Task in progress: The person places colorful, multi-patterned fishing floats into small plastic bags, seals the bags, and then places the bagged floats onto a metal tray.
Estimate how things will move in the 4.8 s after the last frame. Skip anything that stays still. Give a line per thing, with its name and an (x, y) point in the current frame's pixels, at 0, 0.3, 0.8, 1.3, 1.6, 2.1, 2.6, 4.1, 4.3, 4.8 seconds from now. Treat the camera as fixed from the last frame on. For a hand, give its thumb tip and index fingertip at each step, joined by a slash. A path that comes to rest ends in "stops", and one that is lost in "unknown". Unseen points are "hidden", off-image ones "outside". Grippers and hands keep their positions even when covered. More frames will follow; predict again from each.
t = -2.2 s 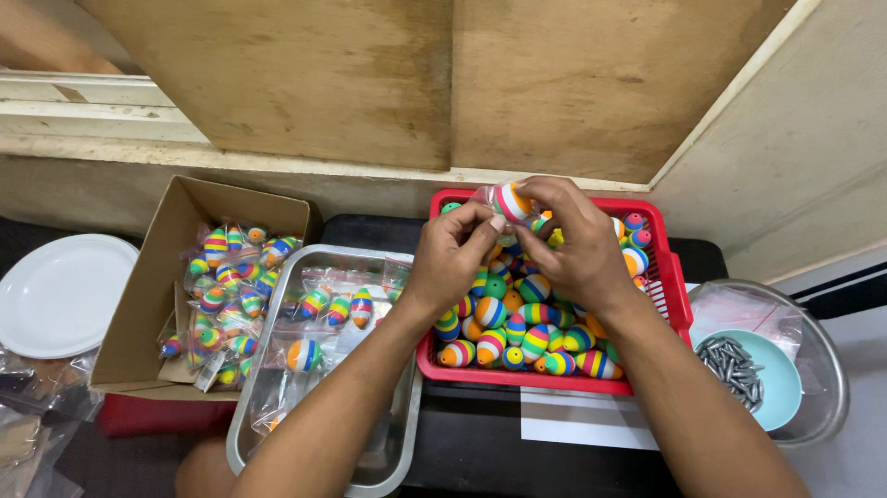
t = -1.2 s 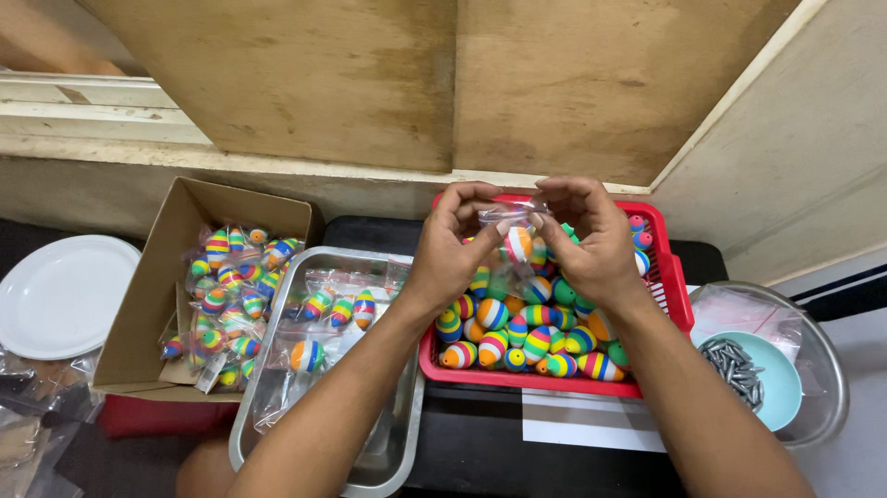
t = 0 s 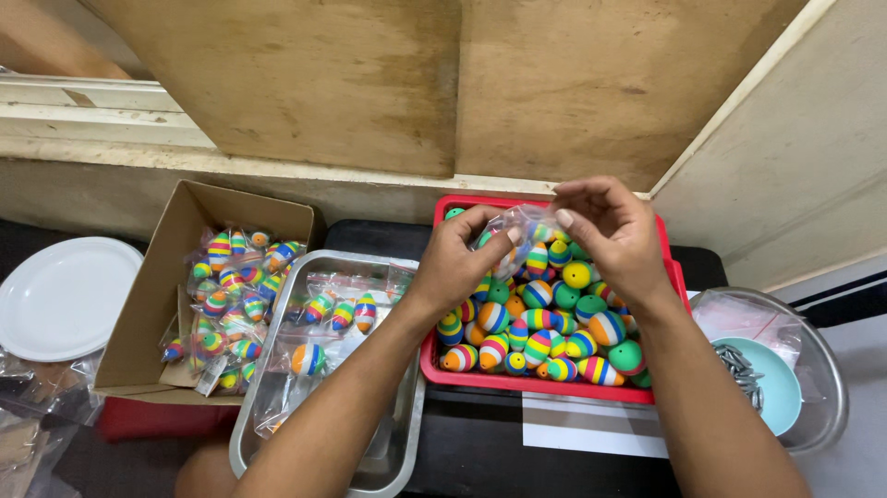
striped fishing float with orange tip: (504, 257) (505, 258) (502, 261) (492, 246) (496, 242) (523, 238) (515, 226) (508, 227) (504, 231) (494, 228)
small clear zip bag: (518, 235) (524, 251) (536, 248) (524, 216) (518, 202) (537, 210) (525, 191) (525, 200) (519, 201) (491, 190)
left hand: (519, 233)/(521, 217) (524, 236)/(522, 227) (527, 242)/(528, 232) (510, 222)/(509, 206) (503, 218)/(497, 196) (508, 223)/(509, 217) (513, 229)/(505, 208) (517, 230)/(510, 209) (519, 232)/(508, 210) (506, 220)/(494, 199)
right hand: (559, 216)/(562, 188) (535, 239)/(534, 200) (555, 218)/(547, 202) (597, 192)/(581, 178) (570, 206)/(583, 176) (549, 214)/(553, 199) (529, 233)/(535, 223) (531, 225)/(536, 214) (538, 222)/(538, 212) (519, 238)/(522, 233)

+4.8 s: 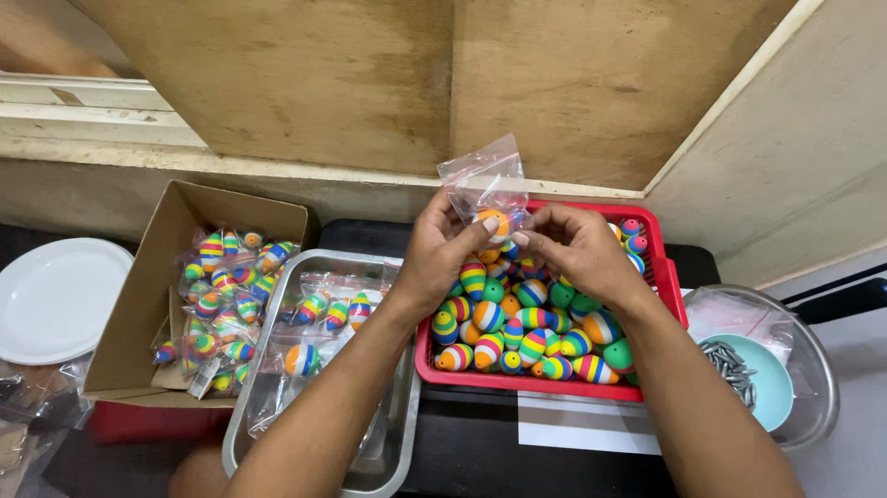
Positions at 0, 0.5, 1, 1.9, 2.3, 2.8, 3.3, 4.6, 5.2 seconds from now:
striped fishing float with orange tip: (491, 227) (489, 231) (512, 237) (510, 270) (510, 272) (513, 268) (512, 271) stops
small clear zip bag: (488, 190) (482, 194) (534, 205) (526, 246) (524, 248) (526, 242) (524, 245) (523, 248) (524, 253)
left hand: (503, 219)/(491, 198) (478, 195)/(477, 192) (527, 247)/(518, 220) (523, 228)/(521, 219) (516, 224)/(518, 219) (502, 217)/(502, 219) (500, 218)/(499, 223) (508, 225)/(506, 223) (516, 234)/(512, 225)
right hand: (516, 237)/(519, 232) (517, 244)/(518, 241) (546, 210)/(550, 203) (527, 233)/(529, 224) (529, 227)/(529, 217) (534, 221)/(535, 214) (534, 222)/(533, 219) (529, 230)/(528, 225) (525, 236)/(522, 227)

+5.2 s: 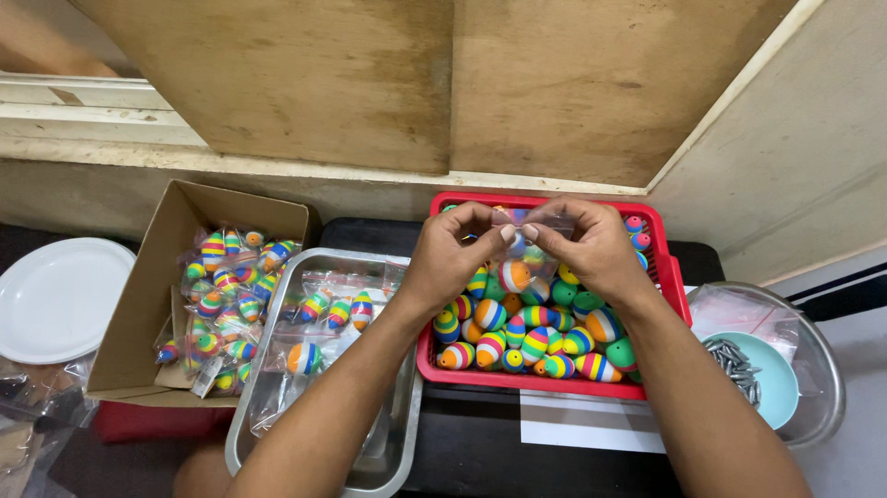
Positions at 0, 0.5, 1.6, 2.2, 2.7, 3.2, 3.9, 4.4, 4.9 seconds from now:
left hand: (515, 231)/(512, 222) (513, 231)/(509, 226) (487, 213)/(486, 211) (485, 209)/(485, 207) (486, 211)/(486, 208) (488, 213)/(487, 210) (495, 217)/(494, 213) (507, 223)/(507, 217) (511, 222)/(510, 217)
right hand: (524, 233)/(522, 224) (523, 234)/(524, 227) (547, 210)/(548, 206) (552, 205)/(552, 202) (551, 207)/(554, 204) (549, 212)/(553, 211) (544, 213)/(549, 209) (536, 224)/(538, 214) (533, 224)/(534, 218)

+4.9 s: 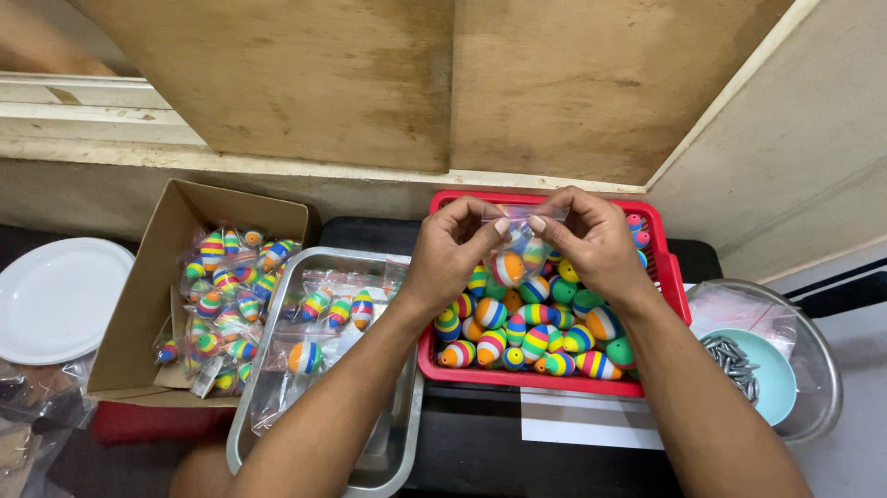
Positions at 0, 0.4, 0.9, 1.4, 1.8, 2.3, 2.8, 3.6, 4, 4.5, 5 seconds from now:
striped fishing float with orange tip: (509, 268) (509, 271) (510, 272) (512, 274) (509, 274) (517, 268) (523, 252) (509, 249) (511, 249) (491, 223) hidden
small clear zip bag: (521, 245) (520, 248) (520, 248) (521, 251) (520, 252) (528, 246) (535, 230) (524, 228) (525, 229) (511, 218) (511, 234)
left hand: (510, 221)/(509, 217) (513, 225)/(513, 218) (517, 226)/(517, 219) (514, 232)/(512, 225) (518, 230)/(516, 222) (512, 225)/(510, 217) (540, 256)/(529, 222) (507, 214)/(505, 229) (501, 216)/(500, 229) (508, 218)/(471, 169) (518, 221)/(505, 226)
right hand: (532, 223)/(533, 218) (527, 227)/(529, 223) (523, 234)/(521, 216) (524, 229)/(525, 223) (522, 233)/(522, 224) (526, 226)/(527, 224) (550, 202)/(544, 197) (520, 222)/(519, 199) (523, 219)/(520, 201) (543, 204)/(544, 198) (509, 235)/(521, 232)

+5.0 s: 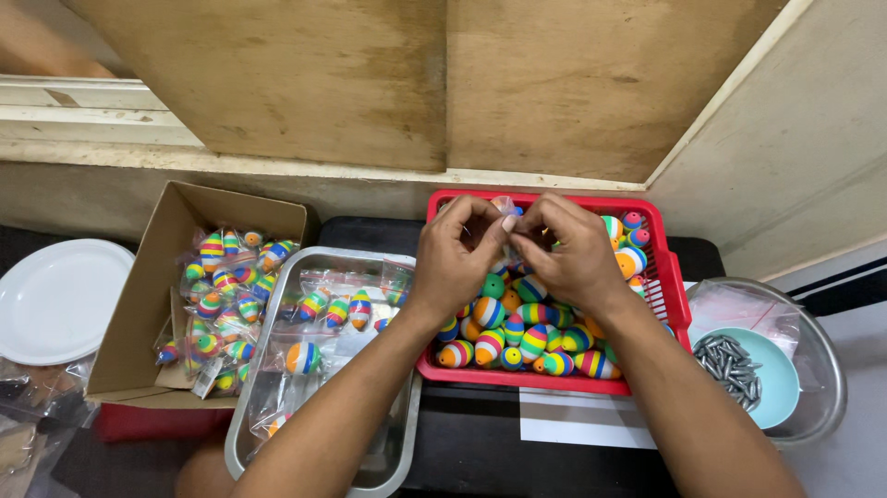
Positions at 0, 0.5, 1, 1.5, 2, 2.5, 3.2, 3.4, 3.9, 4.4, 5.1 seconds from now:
striped fishing float with orange tip: hidden hidden hidden hidden hidden (524, 271) (522, 237) (518, 236) (511, 231) stops
small clear zip bag: (507, 232) (519, 247) (518, 256) (522, 256) (512, 242) (549, 254) (522, 213) (518, 220) (509, 217) (511, 214) (519, 220)
left hand: (513, 219)/(500, 225) (519, 233)/(513, 232) (513, 245)/(506, 250) (512, 244)/(505, 252) (506, 250)/(490, 259) (530, 272)/(538, 212) (523, 234)/(514, 216) (523, 237)/(512, 216) (515, 215)/(508, 210) (507, 225)/(501, 199) (515, 235)/(508, 202)
right hand: (505, 234)/(517, 231) (528, 225)/(525, 228) (514, 245)/(526, 246) (520, 232)/(523, 244) (518, 239)/(534, 245) (563, 216)/(565, 233) (533, 214)/(522, 203) (527, 218)/(520, 209) (513, 253)/(512, 204) (513, 245)/(513, 200) (517, 226)/(516, 203)

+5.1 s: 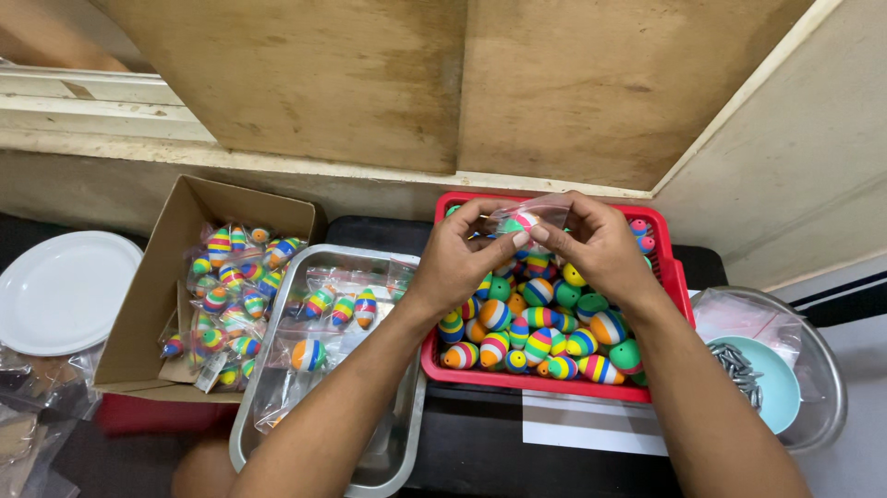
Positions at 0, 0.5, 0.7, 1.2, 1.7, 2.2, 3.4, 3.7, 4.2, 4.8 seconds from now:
striped fishing float with orange tip: (520, 228) (518, 236) (520, 241) (525, 244) (527, 250) (529, 253) (532, 259) stops
small clear zip bag: (528, 223) (527, 228) (529, 230) (527, 235) (530, 236) (533, 240) (534, 247) stops
left hand: (524, 238)/(517, 205) (529, 250)/(517, 203) (532, 252)/(521, 205) (539, 257)/(521, 197) (536, 264)/(525, 200) (534, 268)/(524, 199) stops
right hand: (525, 229)/(525, 207) (540, 221)/(540, 210) (542, 221)/(544, 209) (540, 227)/(542, 216) (539, 223)/(544, 219) (537, 226)/(540, 221) stops

